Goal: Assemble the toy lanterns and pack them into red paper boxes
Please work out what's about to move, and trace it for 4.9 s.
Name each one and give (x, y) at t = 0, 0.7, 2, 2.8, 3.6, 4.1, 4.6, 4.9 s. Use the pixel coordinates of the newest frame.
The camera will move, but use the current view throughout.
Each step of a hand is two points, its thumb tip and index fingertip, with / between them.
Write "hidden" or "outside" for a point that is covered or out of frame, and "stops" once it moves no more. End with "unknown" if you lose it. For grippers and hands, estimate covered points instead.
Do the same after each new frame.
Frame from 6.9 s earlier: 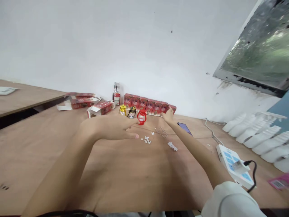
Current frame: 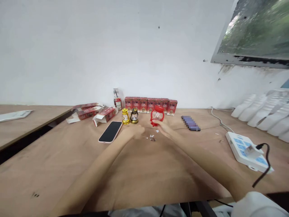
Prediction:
red toy lantern: (157, 116) (159, 130) (156, 134) (156, 135) (155, 134) (155, 135) (160, 130) (159, 129)
right hand: (150, 121)/(151, 121) (154, 133)/(158, 128) (153, 136)/(156, 129) (154, 136)/(156, 129) (155, 137)/(155, 129) (155, 136)/(155, 130) (162, 134)/(161, 126) (161, 134)/(160, 127)

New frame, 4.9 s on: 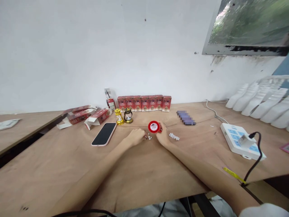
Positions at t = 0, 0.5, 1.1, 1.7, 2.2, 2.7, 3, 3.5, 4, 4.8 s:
left hand: (144, 138)/(146, 139) (144, 137)/(146, 137) (145, 137)/(145, 137) (141, 121)/(139, 123) (145, 122)/(140, 122) (150, 127)/(153, 129) (150, 126)/(153, 128) (150, 125)/(150, 126) (143, 137)/(142, 138) (150, 127)/(150, 128)

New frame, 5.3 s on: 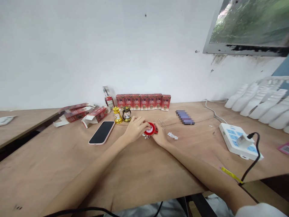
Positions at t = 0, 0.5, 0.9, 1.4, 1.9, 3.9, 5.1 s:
left hand: (149, 126)/(148, 127) (150, 126)/(148, 127) (152, 133)/(151, 130) (153, 132)/(154, 127) (151, 127)/(152, 125) outside (155, 138)/(155, 138)

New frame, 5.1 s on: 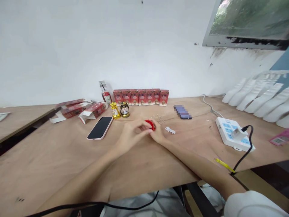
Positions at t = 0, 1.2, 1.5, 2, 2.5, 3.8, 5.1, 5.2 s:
red toy lantern: (150, 125) (145, 130) (145, 129) (144, 130) (142, 130) stops
silver button battery: hidden (141, 129) (140, 128) (140, 128) (136, 127) stops
left hand: (152, 132)/(152, 132) (140, 130)/(141, 130) (139, 130)/(141, 129) (138, 130)/(140, 129) (134, 127)/(136, 127) stops
right hand: (146, 128)/(146, 122) (147, 131)/(143, 125) (148, 131)/(143, 124) (149, 132)/(143, 125) (147, 135)/(141, 127) (147, 137)/(142, 129) stops

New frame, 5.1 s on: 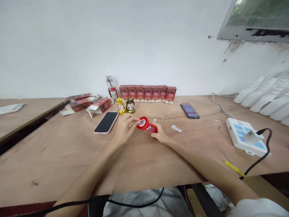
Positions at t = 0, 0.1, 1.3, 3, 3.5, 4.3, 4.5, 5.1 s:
red toy lantern: (147, 125) (146, 125) (147, 131) hidden hidden (154, 119) (152, 121) (152, 122)
left hand: (139, 121)/(140, 122) (139, 121)/(140, 122) (144, 132)/(142, 127) (175, 135)/(178, 136) unknown

